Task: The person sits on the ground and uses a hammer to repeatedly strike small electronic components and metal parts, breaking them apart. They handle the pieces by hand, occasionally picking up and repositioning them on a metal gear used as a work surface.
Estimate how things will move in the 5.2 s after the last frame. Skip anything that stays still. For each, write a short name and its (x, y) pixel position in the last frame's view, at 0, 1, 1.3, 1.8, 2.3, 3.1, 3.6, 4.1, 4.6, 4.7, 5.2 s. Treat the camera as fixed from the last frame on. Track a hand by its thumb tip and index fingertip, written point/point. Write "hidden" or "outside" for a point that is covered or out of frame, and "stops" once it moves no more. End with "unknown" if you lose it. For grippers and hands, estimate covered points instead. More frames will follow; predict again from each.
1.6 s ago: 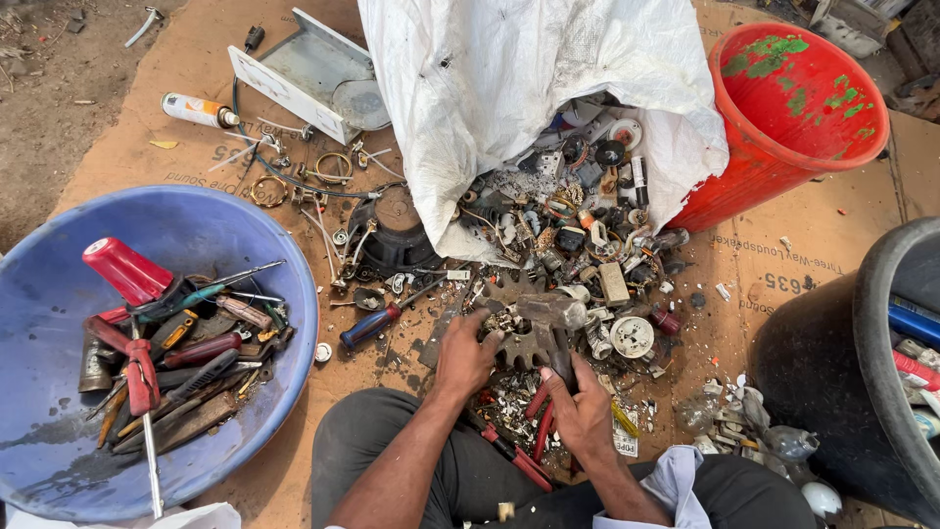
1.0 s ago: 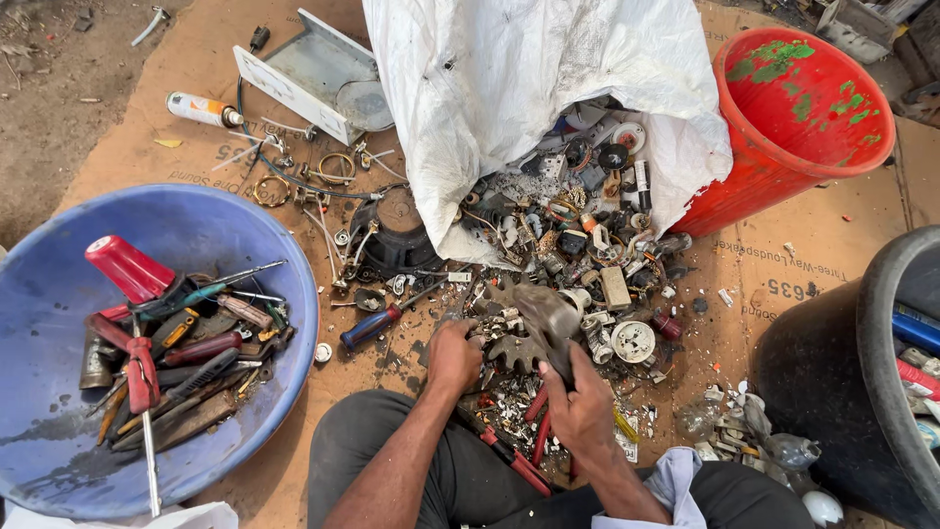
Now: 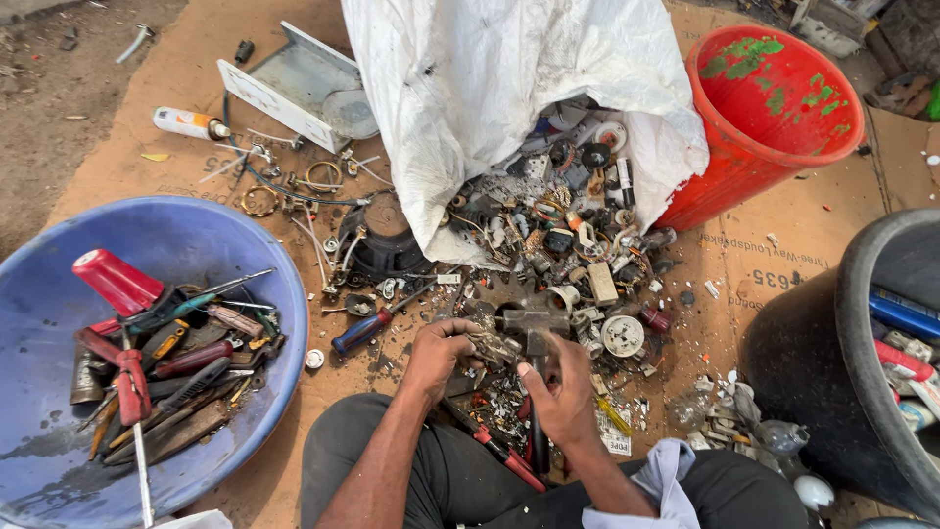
small metal electrical component: (495, 347) (503, 350) (506, 350) (509, 358) (451, 322) (440, 307) (441, 305) (475, 325) (471, 330) (468, 334) (479, 327)
left hand: (469, 344)/(479, 333) (505, 359)/(500, 361) (508, 361)/(503, 365) (507, 367)/(513, 364) (449, 319)/(444, 310) (437, 310)/(430, 307) (437, 313)/(433, 309) (469, 327)/(468, 321) stops
right hand: (527, 368)/(543, 336) (510, 368)/(505, 375) (517, 366)/(513, 377) (508, 366)/(515, 357) (534, 360)/(556, 339) (485, 353)/(469, 320) (481, 336)/(468, 325) (670, 523)/(667, 508) (532, 397)/(547, 395) (531, 389)/(535, 381) (542, 380)/(551, 354)

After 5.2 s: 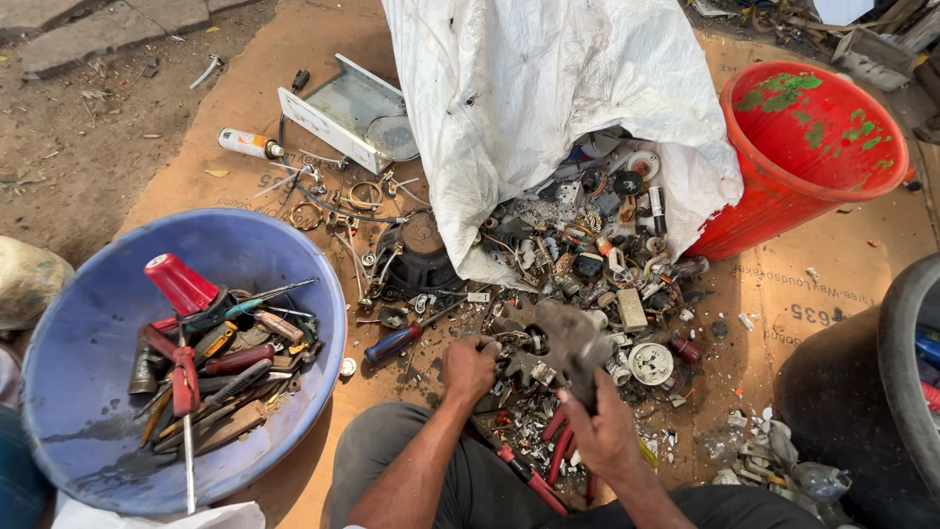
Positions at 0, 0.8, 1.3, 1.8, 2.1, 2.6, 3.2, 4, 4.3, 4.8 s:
metal hammer with dark handle: (579, 364) (554, 359) (558, 351) (559, 355) (548, 359) (551, 368) (570, 370) (556, 368) (568, 362) (552, 364)
right hand: (566, 399)/(575, 374) (552, 392)/(562, 370) (557, 383)/(565, 358) (556, 393)/(567, 369) (546, 391)/(554, 374) (553, 403)/(568, 379) (567, 405)/(569, 382) (556, 405)/(559, 385) (564, 398)/(568, 382) (551, 397)/(558, 381)

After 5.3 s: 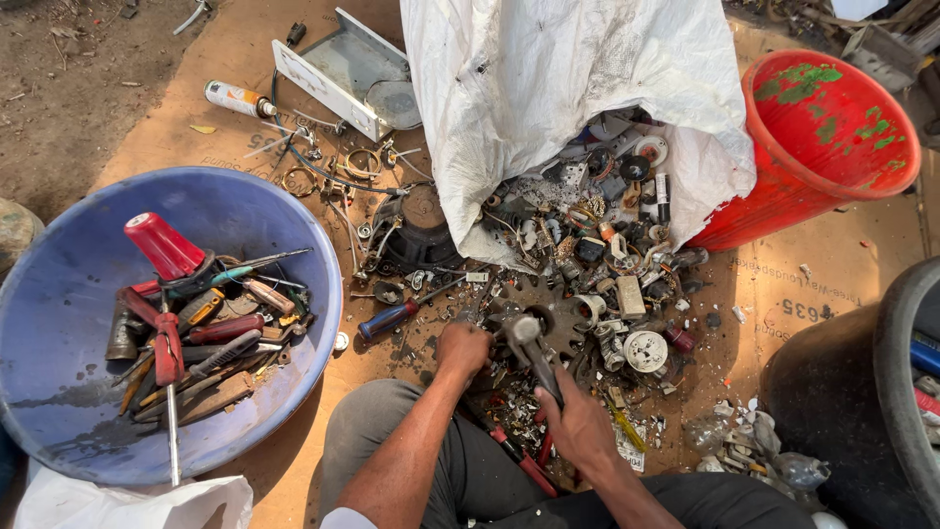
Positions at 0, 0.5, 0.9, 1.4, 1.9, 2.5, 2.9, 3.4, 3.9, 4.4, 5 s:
metal hammer with dark handle: (538, 359) (567, 364) (570, 359) (558, 354) (541, 355) (555, 331) (546, 344) (557, 338) (580, 337) stops
small metal electrical component: (495, 334) (496, 335) (494, 330) (494, 333) (491, 334) (490, 329) (489, 334) (490, 330) (540, 349) (537, 356) (518, 341)
left hand: (487, 336)/(489, 346) (482, 334)/(480, 340) (480, 332)/(482, 337) (478, 332)/(478, 336) (476, 333)/(480, 331) (472, 329)/(479, 330) (473, 328)/(482, 330) (477, 328)/(484, 324) (518, 344)/(525, 346) (528, 336)/(527, 339) (504, 336)/(515, 323)
right hand: (540, 389)/(555, 372) (560, 387)/(578, 358) (561, 389)/(567, 366) (556, 383)/(571, 350) (551, 387)/(567, 363) (554, 367)/(565, 342) (551, 382)/(565, 356) (552, 358)/(557, 340) (567, 355)/(557, 347) (536, 371)/(533, 383) (534, 391)/(540, 410)

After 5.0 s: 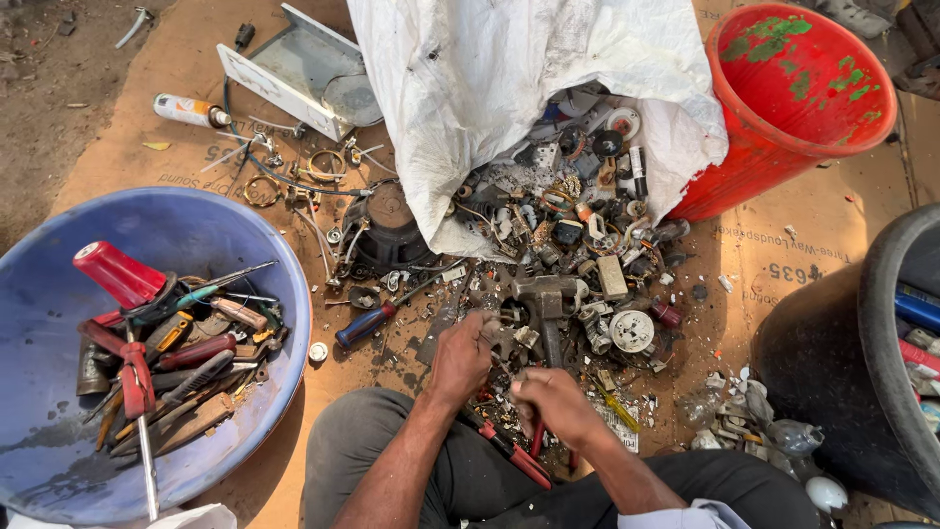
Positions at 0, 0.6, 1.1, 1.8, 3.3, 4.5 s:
small metal electrical component: (495, 338) (500, 345) (501, 340) (520, 343) (526, 338) (480, 335)
left hand: (481, 335)/(491, 320) (483, 333)/(489, 316) (485, 324)/(488, 329) (511, 343)/(520, 343) (495, 343)/(499, 338) (470, 337)/(471, 340)
right hand: (515, 387)/(522, 405) (510, 366)/(512, 369) (514, 370)/(515, 347) (534, 353)/(526, 348) (540, 344)/(542, 325) (534, 381)/(546, 350)

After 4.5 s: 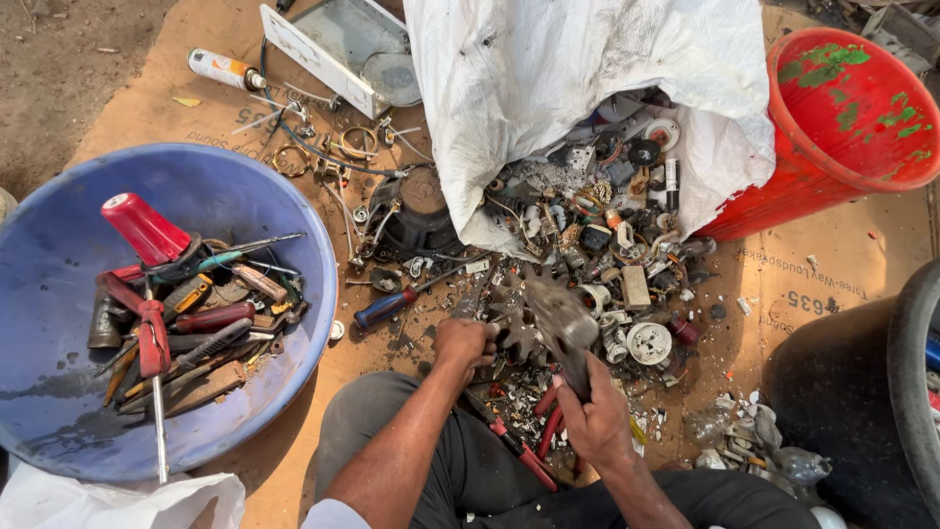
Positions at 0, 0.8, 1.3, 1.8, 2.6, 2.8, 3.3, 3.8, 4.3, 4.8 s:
metal hammer with dark handle: (567, 341) (543, 346) (542, 347) (549, 341) (579, 345) stops
small metal electrical component: (501, 331) (495, 333) (496, 330) (499, 326) (513, 321) (540, 341) (554, 346) (554, 342) (501, 325) (503, 318)
left hand: (491, 332)/(491, 334) (496, 329)/(492, 335) (497, 330)/(492, 337) (498, 325)/(497, 333) (512, 329)/(506, 325) (531, 342)/(524, 335) (541, 347)/(545, 343) (539, 351)/(542, 344) (496, 325)/(491, 320) (499, 318)/(492, 315)
right hand: (559, 384)/(573, 353) (551, 384)/(562, 376) (549, 388)/(561, 378) (555, 382)/(566, 376) (567, 370)/(584, 363) (570, 363)/(579, 337) (573, 356)/(566, 349) (569, 349)/(555, 343) (583, 347)/(576, 337) (587, 348)/(584, 337)

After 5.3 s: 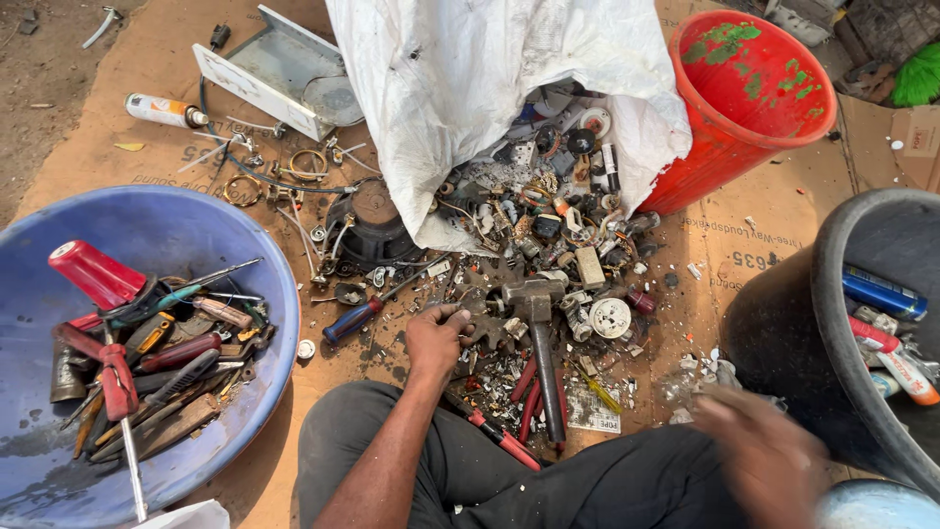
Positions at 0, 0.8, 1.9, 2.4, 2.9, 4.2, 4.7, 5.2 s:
metal hammer with dark handle: (542, 336) (536, 331) (517, 332) (512, 335) (504, 330) (532, 318) stops
small metal electrical component: (470, 312) (457, 312) (460, 315) (457, 314) (456, 315) (451, 306) (446, 301) (477, 314)
left hand: (466, 311)/(463, 307) (450, 315)/(445, 310) (451, 314)/(444, 308) (447, 318)/(442, 310) (447, 319)/(441, 311) (443, 307)/(439, 301) (441, 299)/(439, 295) (470, 323)/(466, 316)
right hand: (720, 429)/(709, 409) (526, 362)/(535, 349) (524, 366)/(532, 325) (524, 365)/(531, 326) (525, 368)/(531, 329) (523, 343)/(538, 318) (487, 323)/(488, 319) (765, 478)/(773, 469)

